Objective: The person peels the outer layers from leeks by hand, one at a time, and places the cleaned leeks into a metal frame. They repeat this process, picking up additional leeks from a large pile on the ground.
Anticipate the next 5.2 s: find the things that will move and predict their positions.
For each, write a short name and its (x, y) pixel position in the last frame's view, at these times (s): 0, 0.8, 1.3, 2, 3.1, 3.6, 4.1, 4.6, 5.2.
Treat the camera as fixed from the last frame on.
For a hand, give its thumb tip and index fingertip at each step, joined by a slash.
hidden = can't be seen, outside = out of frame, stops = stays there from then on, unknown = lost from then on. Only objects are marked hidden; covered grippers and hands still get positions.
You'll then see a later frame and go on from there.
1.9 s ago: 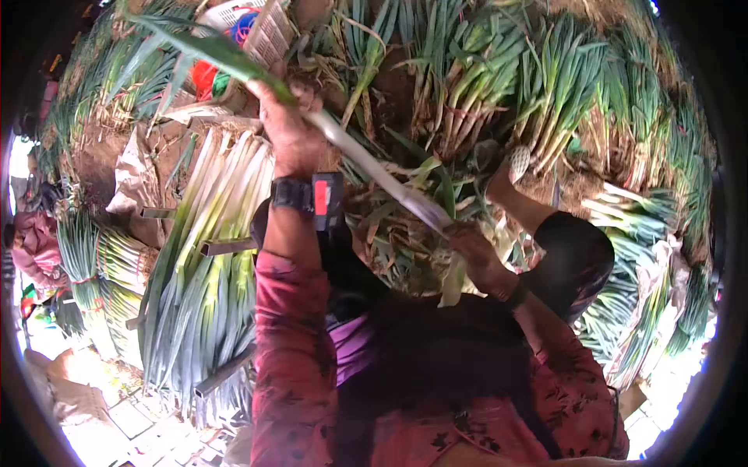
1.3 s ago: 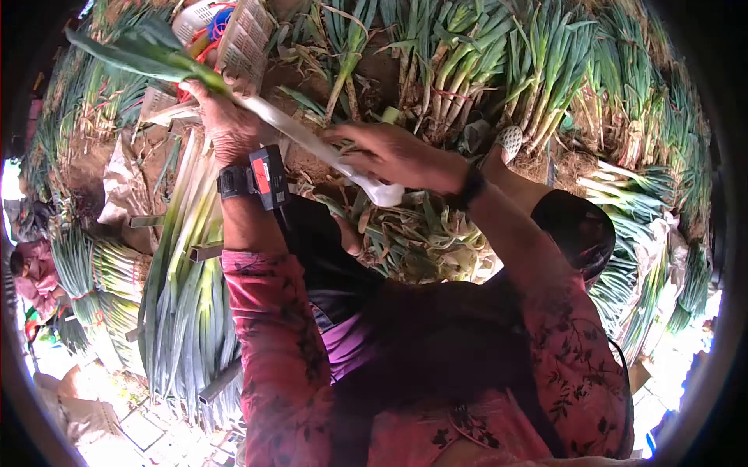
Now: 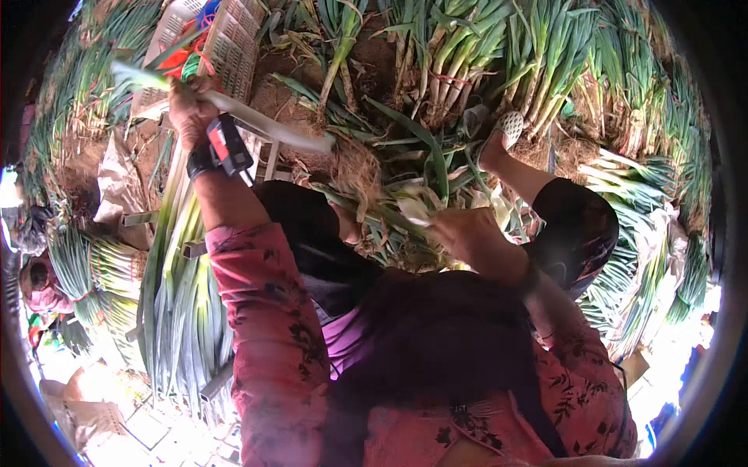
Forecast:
peeled leek with long white stalk: (216, 100) (272, 70) (88, 248) (172, 214) (177, 217) (183, 201) stops
left hand: (174, 74)/(189, 75) (190, 73)/(223, 58) (61, 308)/(62, 286) (148, 263)/(133, 250) (158, 259)/(150, 239) (165, 249)/(160, 231) (168, 248)/(167, 236) (165, 245)/(165, 233) (184, 235)/(178, 209)
right hand: (439, 230)/(434, 215) (425, 160)/(421, 141) (135, 177)/(125, 170) (176, 137)/(166, 141) (178, 156)/(178, 155) (192, 147)/(192, 150) (197, 163)/(196, 158) (193, 155)/(194, 152) (193, 162)/(187, 163)

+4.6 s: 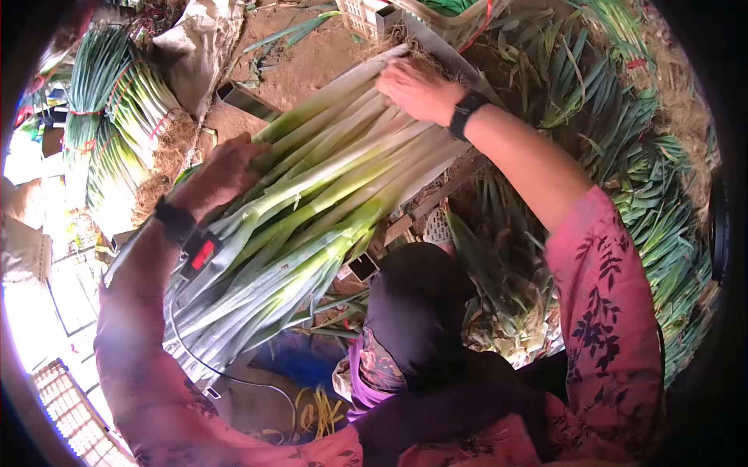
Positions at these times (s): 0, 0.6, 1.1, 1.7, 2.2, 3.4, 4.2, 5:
leek with yellow-green stalk and broad leaves: (572, 120) (572, 120) (572, 120) (573, 114) (601, 231) (645, 275) (634, 282) (639, 291)
left hand: (261, 169)/(271, 151) (297, 174)/(316, 135) (316, 179)/(326, 134) unknown
right hand: (392, 93)/(397, 91) (380, 97)/(370, 90) (452, 139)/(450, 128) (527, 133)/(520, 136) (535, 286)/(526, 283) (638, 282)/(635, 259) (528, 317)/(532, 305) (576, 331)/(591, 330)

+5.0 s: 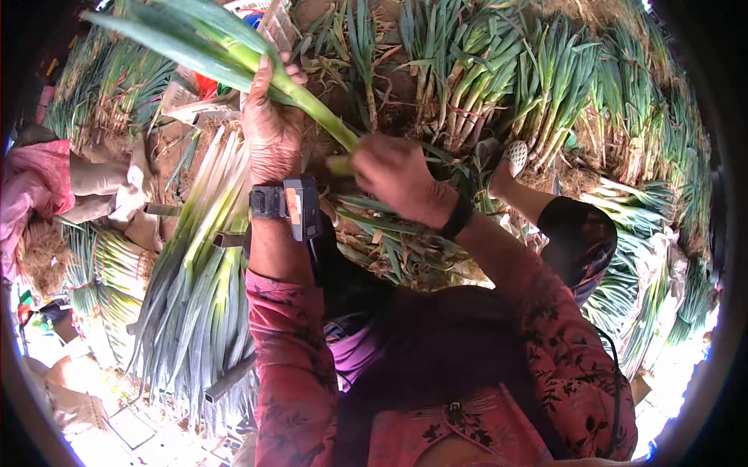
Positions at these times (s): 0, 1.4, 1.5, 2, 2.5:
leek with yellow-green stalk and broad leaves: (306, 103) (276, 109) (268, 103) (107, 242) (170, 228)
left hand: (263, 61)/(267, 51) (215, 86)/(241, 74) (202, 86)/(215, 78) (85, 320)/(82, 298) (158, 282)/(168, 282)
right hand: (362, 177)/(361, 163) (440, 194)/(439, 173) (405, 190)/(403, 169) (182, 140)/(171, 136) (212, 162)/(209, 163)

